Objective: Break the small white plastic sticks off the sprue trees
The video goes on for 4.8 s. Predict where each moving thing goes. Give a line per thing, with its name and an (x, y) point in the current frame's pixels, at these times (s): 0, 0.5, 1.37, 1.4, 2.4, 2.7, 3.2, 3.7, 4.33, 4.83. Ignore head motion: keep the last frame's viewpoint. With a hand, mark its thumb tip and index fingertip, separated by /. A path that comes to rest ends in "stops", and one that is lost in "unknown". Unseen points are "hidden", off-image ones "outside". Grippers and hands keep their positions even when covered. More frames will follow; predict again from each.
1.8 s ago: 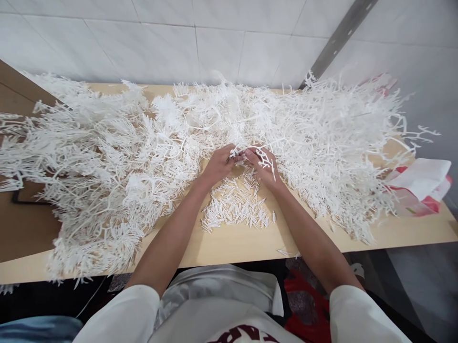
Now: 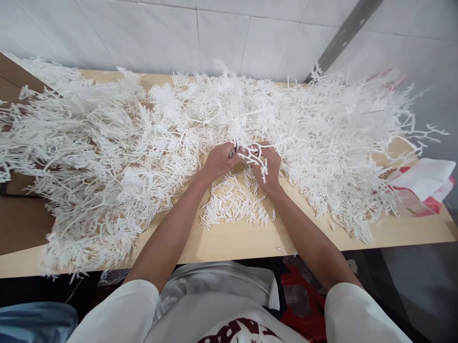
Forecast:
white branching plastic sprue tree: (253, 156) (252, 156) (260, 151) (260, 153) (256, 150) (256, 151) (240, 142) (248, 152) stops
left hand: (241, 152)/(234, 159) (243, 151)/(236, 159) (244, 154)/(238, 160) (244, 154)/(238, 161) (244, 147)/(235, 158) (245, 150)/(237, 161) (237, 141)/(236, 150) (242, 140)/(240, 149) (245, 146)/(234, 158) (246, 144)/(237, 155)
right hand: (247, 150)/(244, 153) (243, 151)/(241, 151) (245, 152)/(245, 156) (245, 152)/(246, 157) (244, 152)/(241, 149) (247, 153)/(246, 157) (249, 162)/(248, 164) (243, 157)/(241, 148) (242, 160)/(243, 160) (243, 155)/(245, 153)

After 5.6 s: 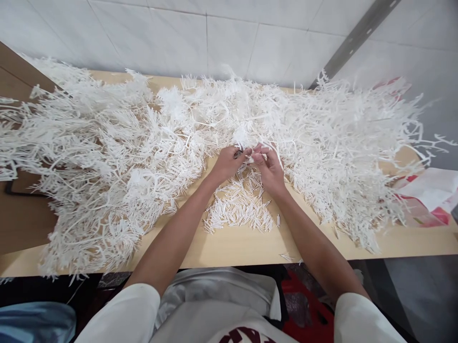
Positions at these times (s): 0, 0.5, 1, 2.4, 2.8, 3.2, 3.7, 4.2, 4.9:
white branching plastic sprue tree: (262, 150) (253, 146) (254, 155) (253, 156) (243, 143) (258, 145) (260, 148) (255, 150) (254, 144)
left hand: (255, 148)/(239, 162) (249, 145)/(238, 158) (246, 144)/(240, 154) (248, 146)/(241, 157) (244, 143)/(241, 155) (241, 139)/(245, 153) (247, 152)/(249, 155) (254, 150)/(247, 150) (257, 156)/(249, 156)
right hand: (255, 155)/(251, 154) (248, 163)/(244, 163) (246, 162)/(245, 156) (245, 166)/(246, 160) (250, 176)/(252, 183) (262, 153)/(255, 145) (253, 159)/(251, 151) (256, 153)/(252, 157) (256, 151)/(256, 153)

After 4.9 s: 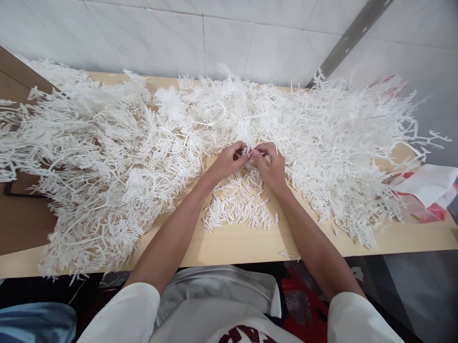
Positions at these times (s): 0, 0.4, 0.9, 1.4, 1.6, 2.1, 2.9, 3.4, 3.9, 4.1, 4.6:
left hand: (255, 155)/(247, 155) (249, 157)/(242, 160) (251, 156)/(240, 164) (248, 151)/(241, 158) (249, 151)/(239, 159) (249, 156)/(238, 162) (251, 151)/(243, 156) (250, 157)/(241, 160) (245, 147)/(243, 152) (247, 149)/(243, 153) (249, 154)/(243, 158)
right hand: (254, 150)/(253, 152) (251, 152)/(253, 156) (255, 155)/(254, 157) (255, 150)/(248, 144) (251, 153)/(248, 152) (252, 153)/(253, 158) (252, 149)/(250, 147) (251, 152)/(252, 157) (258, 152)/(258, 148) (255, 152)/(250, 146) (248, 161)/(248, 165)

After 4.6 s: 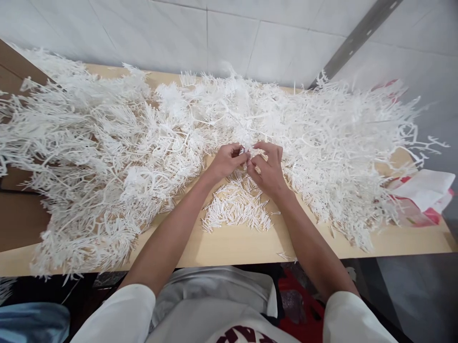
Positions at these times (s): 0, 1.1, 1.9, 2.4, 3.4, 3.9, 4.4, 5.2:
white branching plastic sprue tree: (250, 149) (248, 147) (247, 144) (248, 146) (248, 146) (246, 147) (242, 137) (240, 139)
left hand: (250, 155)/(244, 159) (256, 152)/(239, 159) (247, 139)/(242, 149) (253, 145)/(244, 151) (247, 142)/(242, 146) (251, 145)/(240, 151) (241, 135)/(236, 145) (245, 137)/(235, 145)
right hand: (250, 162)/(249, 166) (249, 161)/(248, 161) (257, 151)/(255, 147) (248, 158)/(247, 158) (250, 154)/(252, 156) (241, 164)/(241, 166) (226, 186)/(229, 190) (231, 181)/(228, 179)

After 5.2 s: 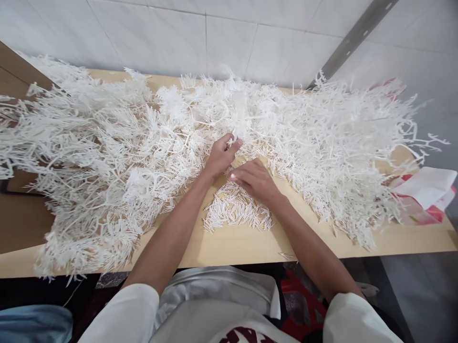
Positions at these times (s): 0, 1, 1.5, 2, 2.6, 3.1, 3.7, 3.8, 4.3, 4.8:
white branching plastic sprue tree: (240, 139) (254, 155) (252, 169) (266, 191) (252, 162) (267, 178) (259, 158) (253, 154) (241, 152) (296, 158)
left hand: (245, 138)/(235, 145) (252, 165)/(252, 167) (237, 135)/(230, 115) (233, 131)/(241, 126) (257, 157)/(256, 155) (257, 181)/(257, 181) (249, 152)/(251, 128) (247, 149)/(252, 134) (219, 124)/(227, 125) (205, 117)/(229, 125)
right hand: (231, 181)/(229, 179) (259, 156)/(267, 128) (270, 156)/(261, 164) (272, 155)/(263, 175) (255, 155)/(246, 150) (287, 135)/(274, 141) (263, 150)/(258, 150) (258, 153)/(253, 151) (249, 159)/(250, 158) (322, 135)/(293, 131)

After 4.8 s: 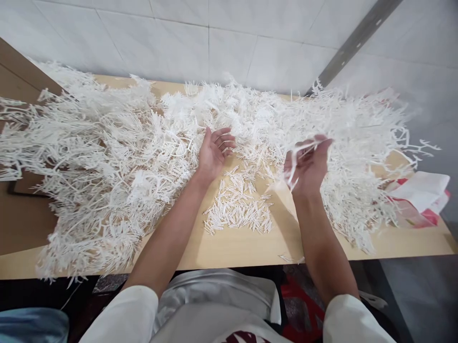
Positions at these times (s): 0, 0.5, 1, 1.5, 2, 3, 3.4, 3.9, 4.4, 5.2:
small white plastic sprig with sticks: hidden hidden (259, 130) (259, 154) (255, 148) (252, 155) (252, 154) (252, 158) (252, 157) (252, 166)
left hand: (207, 122)/(230, 130) (230, 129)/(236, 124) (250, 153)/(254, 140) (233, 136)/(220, 120) (252, 152)/(245, 143) (246, 150)/(249, 150) (252, 153)/(248, 154) (251, 159)/(251, 158) (249, 157)/(249, 157) (249, 161)/(249, 164)
right hand: (319, 140)/(292, 136) (264, 149)/(250, 156) (256, 126)/(258, 128) (260, 158)/(259, 150) (254, 163)/(243, 167) (252, 154)/(254, 150) (254, 152)/(254, 144) (251, 152)/(252, 151) (250, 154)/(251, 154) (254, 157)/(249, 159)

